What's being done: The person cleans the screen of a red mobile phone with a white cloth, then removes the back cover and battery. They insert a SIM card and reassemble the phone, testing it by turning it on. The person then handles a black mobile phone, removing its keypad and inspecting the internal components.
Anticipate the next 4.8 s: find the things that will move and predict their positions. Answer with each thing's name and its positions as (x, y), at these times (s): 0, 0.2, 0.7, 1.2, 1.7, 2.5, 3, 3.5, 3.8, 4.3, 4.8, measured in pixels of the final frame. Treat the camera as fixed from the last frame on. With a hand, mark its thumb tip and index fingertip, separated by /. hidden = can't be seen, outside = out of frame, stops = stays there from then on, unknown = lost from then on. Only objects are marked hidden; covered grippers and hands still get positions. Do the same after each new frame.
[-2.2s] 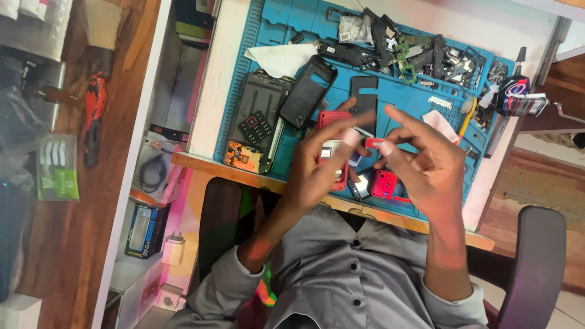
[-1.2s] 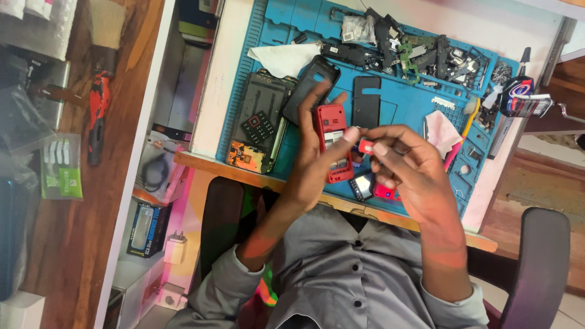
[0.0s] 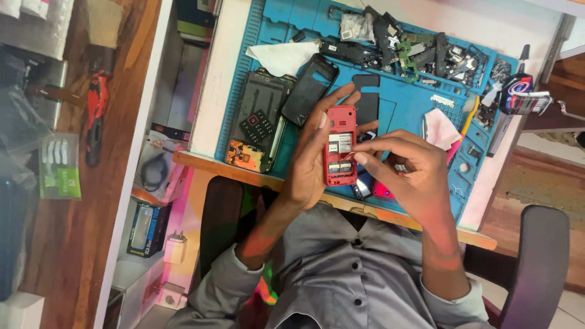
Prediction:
red mobile phone: (340, 145) (342, 147) (340, 148) (342, 149) (342, 148) (342, 150) (336, 143) (343, 146) (352, 147) (355, 147) (348, 151)
left hand: (320, 117)/(347, 89) (324, 117)/(339, 84) (331, 121)/(339, 85) (338, 126)/(337, 85) (341, 128)/(337, 84) (329, 124)/(335, 87) (318, 127)/(321, 84) (337, 149)/(351, 111) (347, 155)/(366, 124) (344, 158)/(368, 126) (334, 148)/(356, 115)
right hand: (361, 160)/(360, 146) (358, 155)/(356, 142) (354, 156)/(354, 143) (354, 155)/(356, 143) (355, 157)/(357, 144) (368, 179)/(350, 164) (376, 150)/(370, 130) (357, 156)/(346, 147) (361, 157)/(345, 143) (359, 155)/(346, 143) (357, 154)/(349, 153)

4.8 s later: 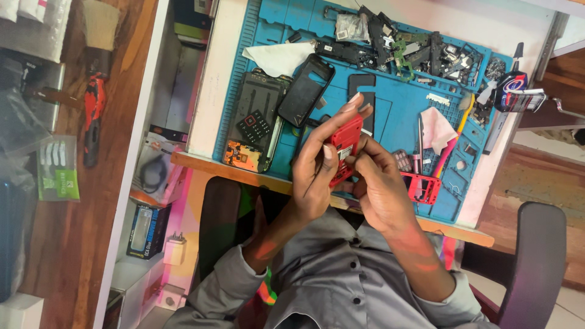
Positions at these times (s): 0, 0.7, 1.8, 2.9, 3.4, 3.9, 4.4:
red mobile phone: (345, 149) (340, 135) (349, 147) (349, 147) (349, 147) (355, 117) (292, 109)
red SIM card: hidden hidden (364, 141) (364, 141) (365, 141) (337, 135) (306, 130)
left hand: (330, 146)/(351, 114) (342, 140)/(317, 94) (352, 151)/(353, 134) (353, 150)/(349, 138) (355, 148)/(352, 136) (335, 132)/(339, 103) (257, 109)/(297, 82)
right hand: (354, 152)/(346, 152) (373, 157)/(365, 128) (385, 135)/(376, 117) (379, 139)/(373, 122) (382, 141)/(373, 126) (399, 136)/(388, 122) (369, 145)/(379, 125)

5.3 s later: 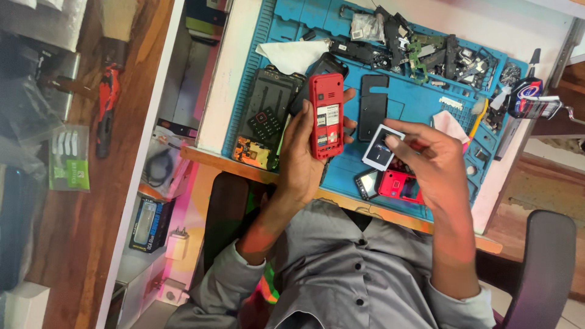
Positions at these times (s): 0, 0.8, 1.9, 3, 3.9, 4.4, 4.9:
red mobile phone: (327, 116) (325, 117) (352, 129) (362, 137) (352, 134) (354, 140) (359, 137)
red SIM card: (333, 136) (329, 138) (353, 151) hidden hidden hidden hidden
black and white phone battery: (383, 147) (386, 152) (398, 142) (371, 152) (356, 148) (351, 153) (355, 158)
left hand: (302, 103)/(337, 88) (300, 102)/(335, 89) (332, 117)/(361, 97) (344, 123)/(374, 99) (336, 122)/(361, 100) (337, 122)/(366, 106) (361, 135)/(374, 111)
right hand: (387, 144)/(388, 123) (382, 146)/(385, 130) (402, 158)/(404, 112) (384, 150)/(387, 125) (374, 145)/(364, 124) (361, 145)/(356, 127) (377, 147)/(369, 136)

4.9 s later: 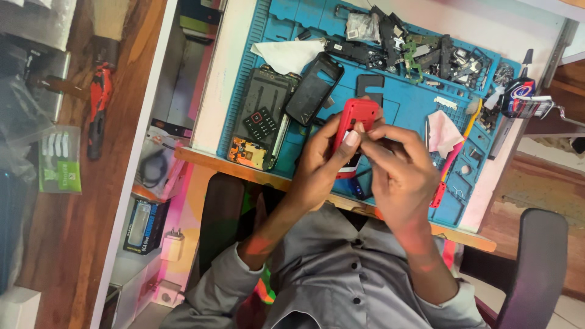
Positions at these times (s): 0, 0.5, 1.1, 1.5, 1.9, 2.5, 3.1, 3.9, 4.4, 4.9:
red mobile phone: (354, 137) (361, 141) (363, 145) (358, 136) (353, 147) (361, 144) (363, 147) (365, 148) (429, 123) (444, 122)
left hand: (356, 135)/(369, 111) (359, 143)/(369, 114) (360, 145)/(367, 106) (335, 131)/(354, 98) (350, 129)/(361, 116) (364, 159)/(359, 111) (367, 163)/(366, 121) (369, 163)/(362, 119) (300, 102)/(300, 87) (335, 137)/(331, 120)
right hand: (372, 147)/(364, 136) (379, 155)/(369, 145) (378, 150)/(389, 120) (364, 156)/(370, 117) (375, 168)/(361, 133) (374, 169)/(372, 124) (376, 170)/(374, 128) (379, 171)/(374, 128) (432, 149)/(430, 111) (446, 143)/(446, 110)

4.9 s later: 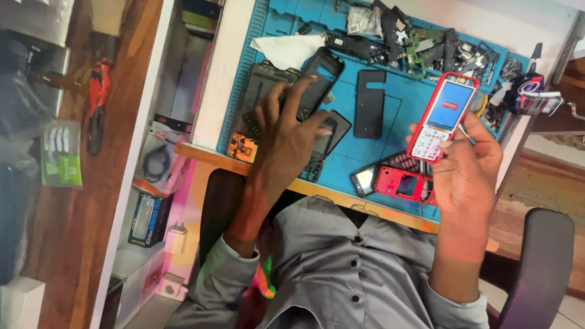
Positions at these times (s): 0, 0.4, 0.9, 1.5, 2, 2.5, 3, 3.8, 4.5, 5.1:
red mobile phone: (442, 119) (425, 122) (434, 115) (362, 117) (248, 88) (263, 91) (268, 94) (305, 115) (244, 87) (228, 85)
black phone front cover: (317, 151) (320, 152) (335, 157) (340, 164) (340, 164) (343, 157) (346, 159) (336, 138) (218, 102) (203, 101)
left hand: (331, 133)/(328, 116) (332, 129)/(326, 117) (343, 139)/(343, 124) (329, 125)/(336, 111) (210, 90)/(248, 50) (223, 90)/(250, 53) (235, 90)/(259, 56) (282, 122)/(324, 89) (186, 104)/(255, 70) (175, 116)/(214, 64)
right hand: (444, 140)/(445, 107) (430, 148)/(429, 110) (445, 132)/(441, 105) (379, 134)/(372, 103) (339, 117)/(339, 92) (350, 146)/(348, 116) (386, 137)/(362, 116) (360, 99)/(365, 71) (322, 87)/(322, 73) (270, 137)/(269, 109)

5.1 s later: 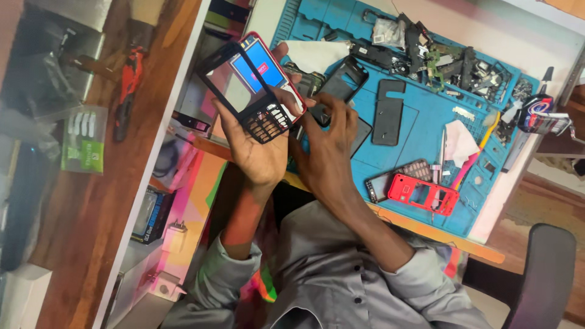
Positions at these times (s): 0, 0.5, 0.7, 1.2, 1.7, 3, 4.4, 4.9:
red mobile phone: (267, 80) (283, 90) (309, 99) (334, 109) (362, 120) (362, 120) (338, 115) (340, 115)
black phone front cover: (245, 94) (269, 95) (305, 101) (334, 110) (359, 125) (376, 145) (363, 145) (363, 144)
black rubber keypad: hidden (383, 140) (405, 139) (398, 162) (370, 153) hidden (388, 162) (390, 164)
left hand: (213, 107)/(254, 58) (233, 100)/(287, 64) (266, 98)/(324, 80) (302, 103)/(357, 92) (325, 126)/(377, 107) (337, 156)/(388, 125) (368, 160)/(368, 145) (368, 160)/(364, 143)
right hand: (294, 137)/(298, 108) (388, 141)/(388, 132) (411, 145)/(407, 136) (413, 164)/(418, 158) (386, 162)/(383, 147) (379, 163)/(384, 140) (398, 170)/(409, 157) (404, 172)/(417, 156)

